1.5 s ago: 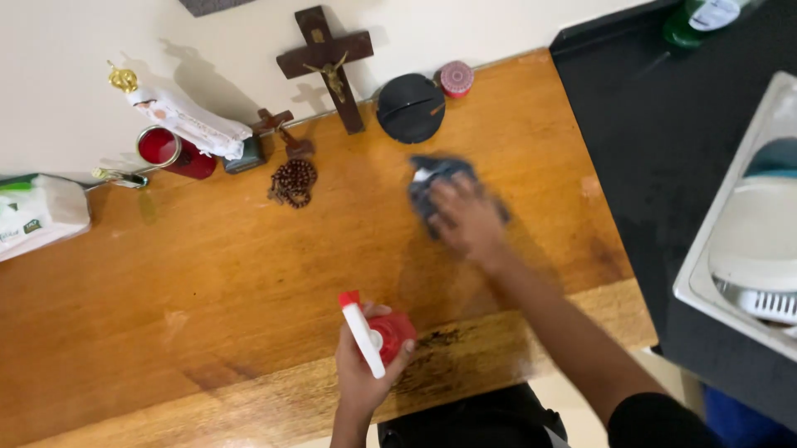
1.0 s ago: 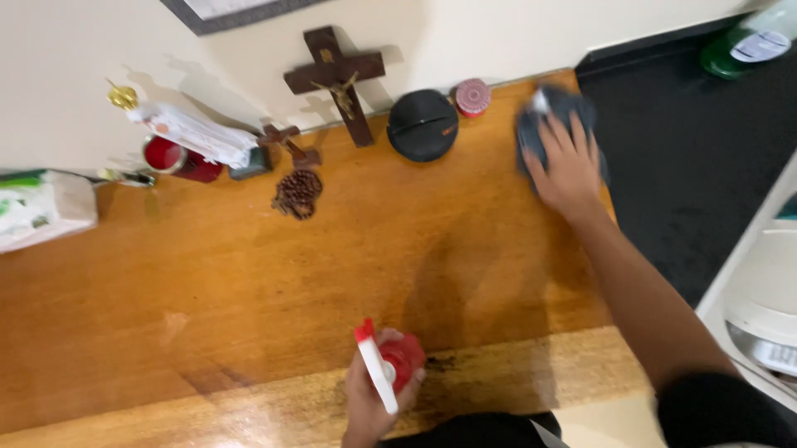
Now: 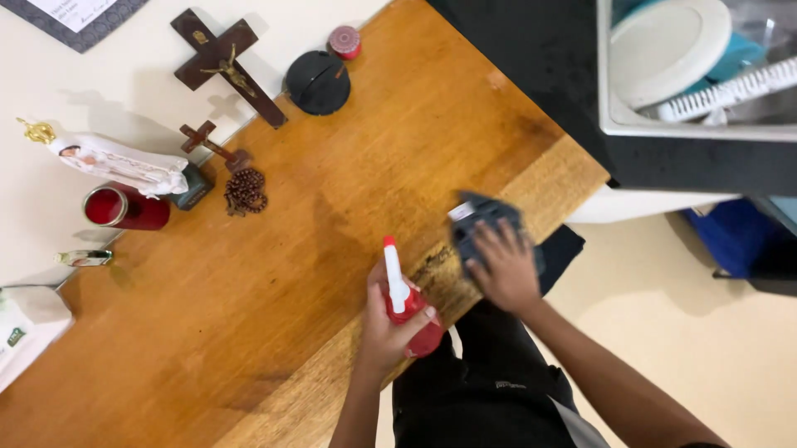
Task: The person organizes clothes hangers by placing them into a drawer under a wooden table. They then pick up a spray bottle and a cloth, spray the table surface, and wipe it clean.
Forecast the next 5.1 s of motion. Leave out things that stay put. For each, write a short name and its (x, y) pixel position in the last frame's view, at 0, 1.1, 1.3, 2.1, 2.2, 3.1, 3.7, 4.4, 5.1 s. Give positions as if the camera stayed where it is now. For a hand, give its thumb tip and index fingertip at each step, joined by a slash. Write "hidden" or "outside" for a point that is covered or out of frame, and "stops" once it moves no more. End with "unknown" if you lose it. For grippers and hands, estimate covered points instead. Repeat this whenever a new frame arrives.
red spray bottle with white trigger head: (410, 311) (469, 289) (530, 272) (673, 312) (680, 295) (691, 274) (684, 298) (713, 323) (662, 360)
dark grey cleaning cloth: (491, 234) (618, 109) (658, 72) outside outside outside (709, 30) (660, 62) (772, 165)
left hand: (430, 310)/(390, 259) (487, 274)/(448, 241) (543, 254)/(496, 230) (658, 291)/(624, 278) (663, 278)/(627, 266) (684, 266)/(628, 272) (677, 294)/(627, 305) (712, 323)/(657, 339) (645, 341)/(597, 332)
right hand: (474, 261)/(480, 232) (555, 183)/(554, 152) (566, 181)/(556, 157) (567, 215)/(536, 199) (576, 218)/(544, 209) (553, 178)/(524, 179) (572, 220)/(542, 211) (522, 208)/(492, 192) (544, 254)/(514, 237)

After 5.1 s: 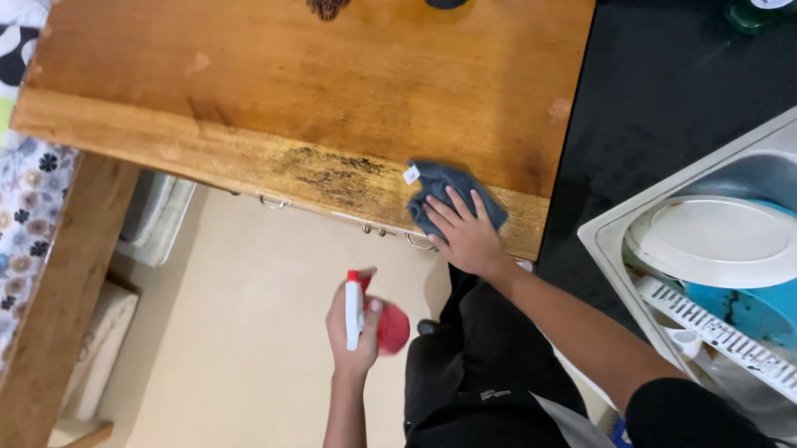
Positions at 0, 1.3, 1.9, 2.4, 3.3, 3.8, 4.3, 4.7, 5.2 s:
red spray bottle with white trigger head: (375, 321) (401, 178) (404, 182) (401, 184) (397, 201) (424, 183) (448, 191) (423, 204) (424, 198)
dark grey cleaning cloth: (453, 199) outside outside outside outside (500, 40) (494, 59) outside outside
round black container with lid: (446, 3) outside outside outside (351, 108) stops
small red jar with patterned lid: outside outside outside outside (435, 46) (381, 178) stops
left hand: (377, 299)/(370, 274) (418, 167)/(396, 152) (418, 172)/(398, 159) (417, 173)/(398, 164) (416, 187)/(385, 167) (434, 152)/(424, 142) (457, 156)/(448, 148) (429, 182)/(422, 166) (429, 181)/(421, 167)
right hand: (433, 235)/(431, 205) (449, 3)/(443, 6) outside (400, 14)/outside (430, 36)/(429, 36) (488, 117)/(496, 81) (481, 142)/(481, 111) (472, 30)/outside (437, 19)/outside

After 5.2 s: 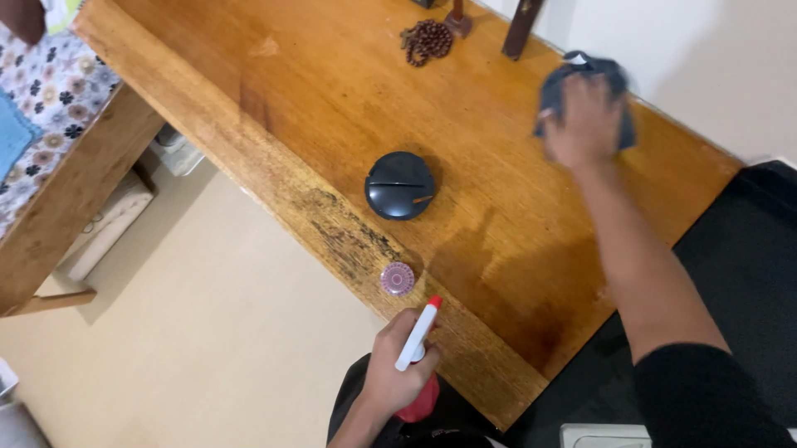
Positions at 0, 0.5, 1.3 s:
dark grey cleaning cloth: (585, 100) (513, 143) (589, 226)
left hand: (433, 351)/(432, 325) (432, 365)/(433, 340) (436, 372)/(421, 344)
right hand: (535, 127)/(550, 95) (487, 173)/(495, 133) (552, 249)/(570, 215)

